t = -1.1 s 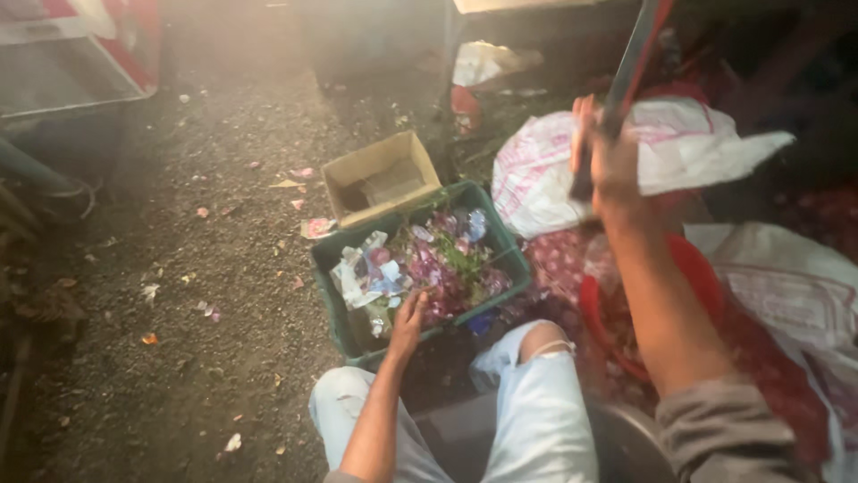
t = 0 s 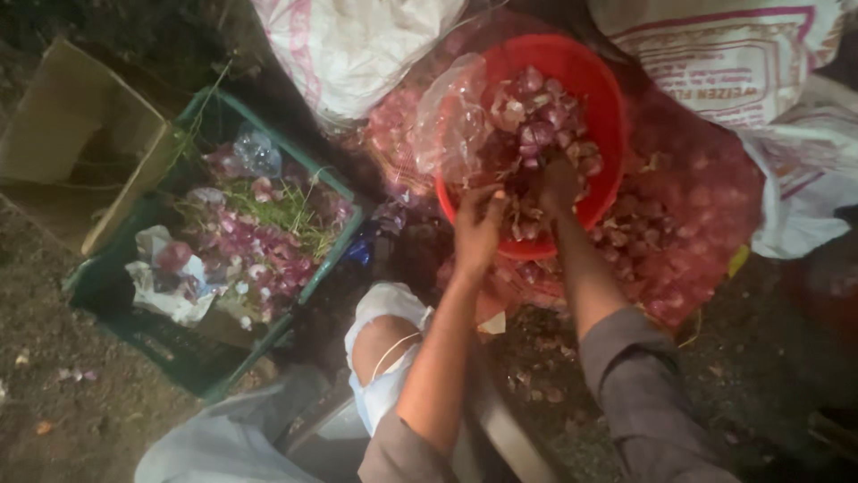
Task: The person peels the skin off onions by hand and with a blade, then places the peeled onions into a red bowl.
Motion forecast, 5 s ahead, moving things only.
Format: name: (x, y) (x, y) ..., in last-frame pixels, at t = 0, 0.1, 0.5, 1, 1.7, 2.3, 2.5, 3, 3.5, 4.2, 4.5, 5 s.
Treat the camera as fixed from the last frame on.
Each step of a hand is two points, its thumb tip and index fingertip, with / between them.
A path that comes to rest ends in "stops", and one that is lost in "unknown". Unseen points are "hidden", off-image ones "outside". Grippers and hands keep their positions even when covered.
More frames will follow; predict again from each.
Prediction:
long knife with red-marked blade: hidden hidden (595, 99) (330, 215) outside (160, 472) (117, 444) (85, 332) (131, 310) (121, 403) (111, 414) (82, 360)
small red onion: hidden hidden (517, 195) (230, 355) (192, 458) (196, 434) (154, 477) (218, 376) (159, 384) (178, 398) (206, 364) (180, 371)
left hand: (498, 198)/(496, 190) (497, 197)/(494, 190) (498, 202)/(499, 182) (228, 376)/(214, 327) (138, 452)/(172, 433) (146, 441)/(189, 415) outside/(159, 457) (222, 370)/(219, 360) (129, 401)/(140, 364) (134, 386)/(172, 383) (190, 351)/(204, 344) (156, 384)/(175, 345)
right hand: (532, 169)/(538, 151) (525, 173)/(533, 159) (507, 214)/(518, 185) (381, 301)/(383, 289) outside outside outside (189, 395)/(199, 378) (204, 357)/(221, 346) (177, 433)/(197, 446) (173, 437)/(192, 456) (181, 414)/(177, 404)

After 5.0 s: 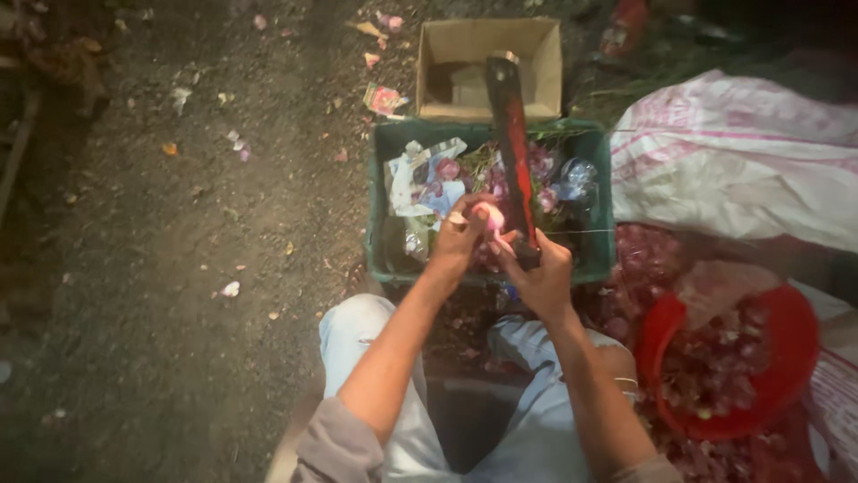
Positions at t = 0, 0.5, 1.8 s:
long knife with red-marked blade: (515, 161) (507, 157) (478, 177)
small red onion: (487, 219) (466, 206) (469, 209)
left hand: (483, 211)/(492, 202) (473, 219)/(465, 187) (476, 224)/(472, 189)
right hand: (496, 246)/(505, 238) (518, 238)/(513, 229) (492, 251)/(496, 244)

